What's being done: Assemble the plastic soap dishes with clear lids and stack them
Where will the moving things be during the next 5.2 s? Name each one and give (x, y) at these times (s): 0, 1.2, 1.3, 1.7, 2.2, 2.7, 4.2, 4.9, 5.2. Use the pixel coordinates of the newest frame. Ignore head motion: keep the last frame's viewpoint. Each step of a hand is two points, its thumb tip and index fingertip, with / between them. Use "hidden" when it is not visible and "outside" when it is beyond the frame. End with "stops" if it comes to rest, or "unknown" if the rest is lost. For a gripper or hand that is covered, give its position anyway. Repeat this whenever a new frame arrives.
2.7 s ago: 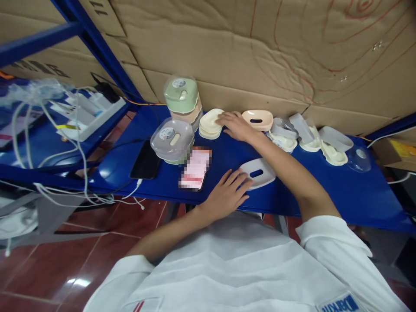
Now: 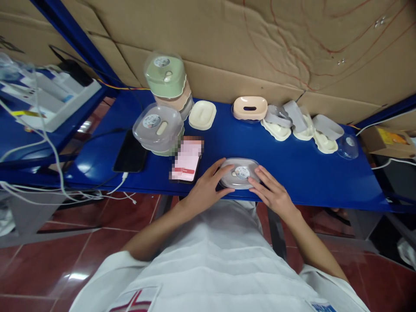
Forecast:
grey soap dish tray: (240, 175) (148, 117) stops
clear lid with sticker: (240, 172) (146, 109) stops
cream soap dish base: (202, 114) (204, 117) (213, 124) (231, 155) (228, 164) (230, 164) (236, 180) hidden hidden
peach soap dish tray: (250, 107) (250, 107) (250, 107) (249, 106) (260, 127) (298, 155) (238, 170) stops
clear lid with sticker: hidden hidden hidden hidden (238, 124) (243, 124) (246, 142) (256, 149) (243, 162)
left hand: (231, 188)/(234, 166) (172, 136)/(107, 100) (171, 141)/(102, 105) (242, 186)/(242, 169) (225, 184)/(227, 183) (223, 183)/(227, 181) (226, 188)/(232, 177) (226, 189)/(231, 181) (225, 188)/(230, 174)
right hand: (253, 191)/(250, 180) (209, 139)/(206, 129) (218, 147)/(217, 138) (252, 130)/(246, 118) (263, 142)/(260, 134) (255, 138)/(250, 133) (246, 188)/(239, 178) (260, 166)/(260, 153) (257, 180)/(254, 165)

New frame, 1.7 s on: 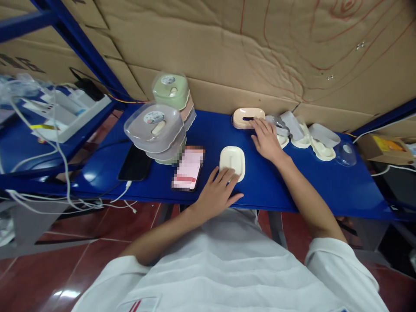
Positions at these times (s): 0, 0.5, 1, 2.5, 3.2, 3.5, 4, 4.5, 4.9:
cream soap dish base: (232, 163) (230, 174) (232, 173) (238, 190) hidden hidden hidden hidden hidden
peach soap dish tray: (249, 117) (260, 137) (297, 163) (239, 178) (236, 179) (237, 179) (235, 179) (232, 136) (209, 119)
clear lid with sticker: hidden (239, 133) (244, 134) (246, 150) (256, 157) (244, 169) (236, 176) (232, 132) (209, 115)
left hand: (243, 194)/(243, 176) (226, 191)/(229, 191) (224, 190)/(228, 188) (227, 195)/(233, 184) (227, 196)/(233, 188) (227, 195)/(231, 181) (226, 195)/(229, 187) stops
right hand: (252, 139)/(246, 128) (262, 150)/(260, 142) (255, 146)/(251, 142) (247, 196)/(240, 185) (260, 174)/(260, 161) (257, 188)/(254, 173) (247, 198)/(240, 184) (246, 140)/(239, 132) (242, 123)/(234, 110)

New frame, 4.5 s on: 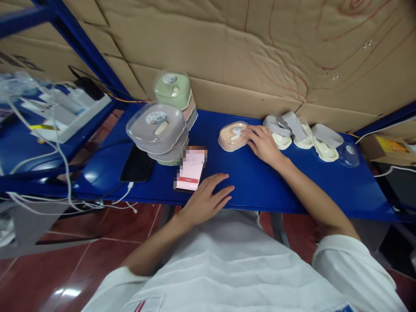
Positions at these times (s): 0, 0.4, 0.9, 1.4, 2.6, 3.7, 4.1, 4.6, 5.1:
peach soap dish tray: (234, 137) (209, 121) stops
clear lid with sticker: (235, 133) (211, 115) stops
grey soap dish tray: (277, 126) (277, 126) (274, 124) (268, 131) (233, 175) (235, 180) (237, 183) (241, 183) (239, 179)
cream soap dish base: (281, 141) (281, 141) (281, 141) (277, 145) (232, 177) hidden hidden hidden hidden
clear lid with sticker: hidden hidden hidden hidden (266, 127) (251, 157) (238, 178) (241, 179) (238, 176)
right hand: (248, 141)/(241, 133) (243, 123)/(236, 110) (277, 131)/(282, 118) (280, 133)/(281, 129) (249, 192)/(236, 184) (260, 171)/(260, 157) (250, 198)/(245, 183) (258, 193)/(251, 178) (309, 141)/(313, 133)

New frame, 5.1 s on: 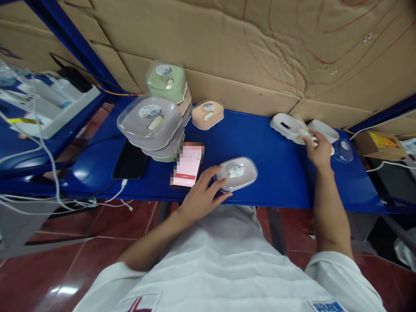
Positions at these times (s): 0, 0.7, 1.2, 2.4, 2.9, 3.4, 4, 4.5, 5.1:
grey soap dish tray: (237, 175) (229, 126) (207, 108) hidden (200, 106) stops
clear lid with sticker: (237, 172) (228, 121) (207, 100) hidden (200, 99) stops
grey soap dish tray: (286, 126) (286, 126) (286, 126) (286, 126) (286, 126) (284, 124) (267, 149) (259, 160) (254, 165)
cream soap dish base: (301, 134) (301, 134) (301, 134) (301, 134) (301, 134) (301, 134) (299, 129) (296, 133) (259, 175)
left hand: (229, 193)/(227, 181) (224, 189)/(226, 179) (223, 190)/(227, 182) (73, 56)/(125, 86) (118, 70)/(154, 98) (195, 210)/(202, 202) (245, 190)/(257, 174) (248, 180)/(255, 168) (238, 177)/(244, 173)
right hand: (306, 137)/(310, 129) (239, 139)/(231, 121) (222, 101)/(218, 95) unknown

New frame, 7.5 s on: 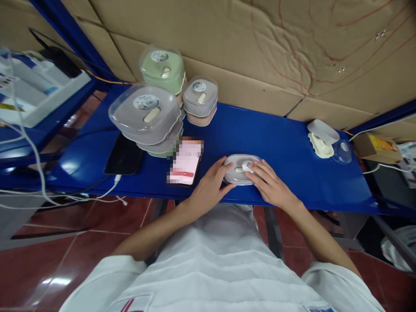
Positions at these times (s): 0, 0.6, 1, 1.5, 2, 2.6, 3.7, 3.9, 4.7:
grey soap dish tray: (242, 171) (242, 172) (242, 166) (233, 137) (204, 85) stops
clear lid with sticker: (244, 167) (244, 169) (243, 162) (235, 130) (204, 75) stops
grey soap dish tray: (323, 132) (323, 132) (323, 132) (323, 132) (323, 132) (323, 132) (272, 149) (253, 159) (246, 170)
cream soap dish base: (321, 147) (321, 147) (321, 147) (321, 147) (321, 147) (322, 145) (263, 162) (277, 152) (244, 171)
left hand: (233, 184)/(233, 165) (233, 187)/(234, 168) (232, 182)/(229, 167) (232, 177)/(233, 156) (226, 187)/(234, 183) (231, 191)/(237, 191) (235, 193)/(244, 180) (235, 190)/(244, 177) (236, 190)/(240, 179)
right hand: (253, 185)/(246, 173) (248, 187)/(241, 170) (257, 187)/(257, 178) (242, 134)/(251, 132) (219, 68)/(222, 77) (299, 149)/(314, 143) (274, 164)/(271, 154) (257, 174)/(251, 165) (277, 160)/(276, 148)

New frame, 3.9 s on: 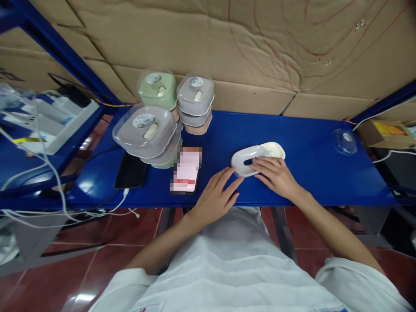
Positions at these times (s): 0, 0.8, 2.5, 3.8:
grey soap dish tray: (152, 155) (152, 155) (152, 155) (226, 159)
grey soap dish tray: (145, 132) (145, 132) (148, 135) (258, 140)
clear lid with sticker: (144, 125) (144, 125) (145, 126) (259, 136)
grey soap dish tray: (250, 160) (244, 172) (220, 126) (220, 121)
cream soap dish base: (274, 151) (244, 173) hidden hidden
clear lid with sticker: (344, 141) (344, 141) (220, 122) (221, 116)
left hand: (236, 193)/(244, 179) (237, 193)/(241, 182) (170, 158)/(116, 134) (220, 170)/(227, 151)
right hand: (258, 175)/(250, 167) (276, 159)/(274, 147) (234, 130)/(222, 117) (260, 148)/(265, 131)

